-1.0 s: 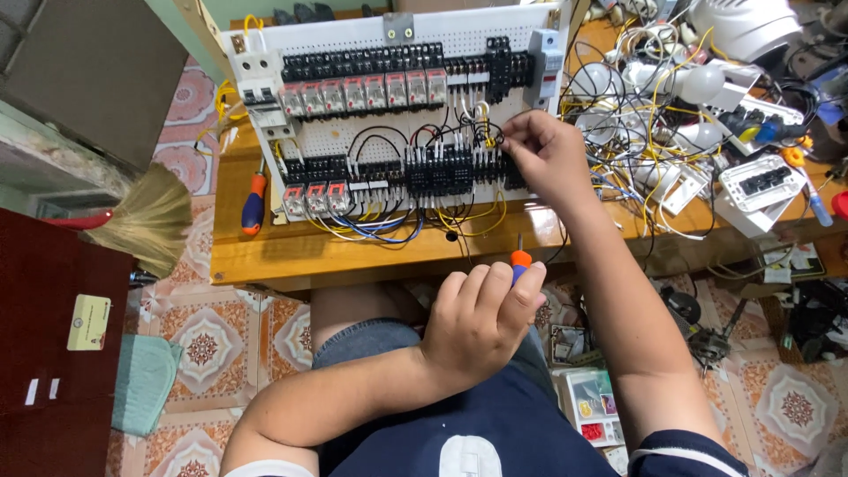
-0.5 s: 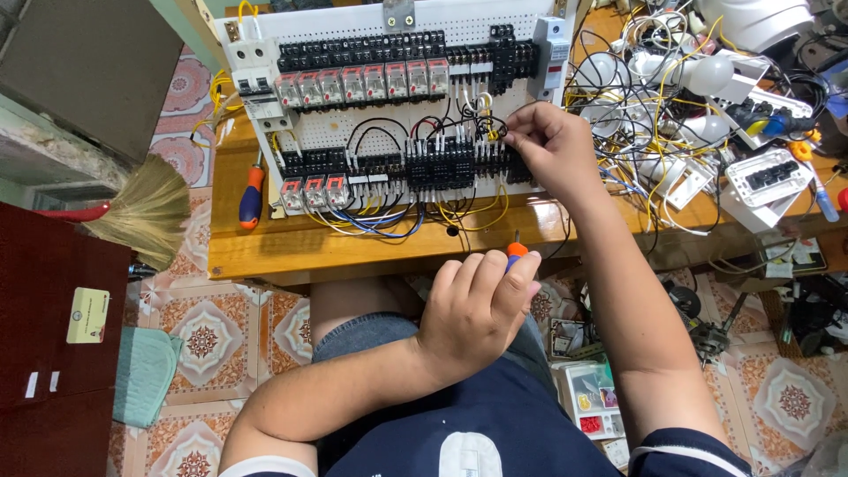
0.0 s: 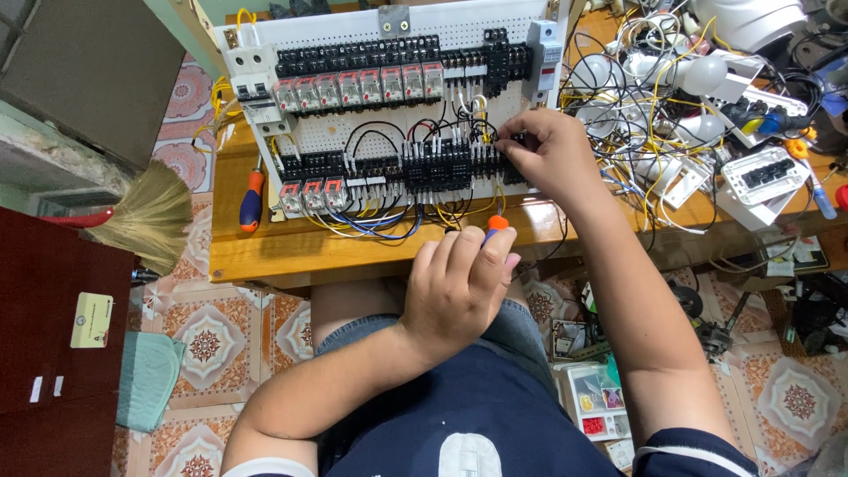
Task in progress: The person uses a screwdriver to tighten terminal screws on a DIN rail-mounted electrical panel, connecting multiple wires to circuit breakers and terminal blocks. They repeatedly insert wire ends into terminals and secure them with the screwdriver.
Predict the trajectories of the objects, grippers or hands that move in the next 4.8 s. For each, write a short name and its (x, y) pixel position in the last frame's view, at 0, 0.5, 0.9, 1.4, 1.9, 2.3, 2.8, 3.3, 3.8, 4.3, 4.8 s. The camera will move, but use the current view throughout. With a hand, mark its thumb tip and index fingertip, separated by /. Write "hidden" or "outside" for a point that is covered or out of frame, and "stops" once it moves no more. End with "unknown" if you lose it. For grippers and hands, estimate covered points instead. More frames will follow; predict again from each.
orange and blue screwdriver: (497, 227) (500, 208) (504, 201) (510, 209) (505, 205) (505, 205) (506, 202) (523, 202) (522, 205) (515, 203) (514, 202)
left hand: (518, 262)/(510, 229) (515, 246)/(510, 222) (522, 237)/(517, 217) (543, 245)/(524, 228) (537, 239)/(512, 222) (539, 240)/(512, 225) (543, 237)/(518, 220) (545, 255)/(579, 241) (538, 258)/(572, 254) (531, 256)/(565, 252) (530, 256)/(563, 253)

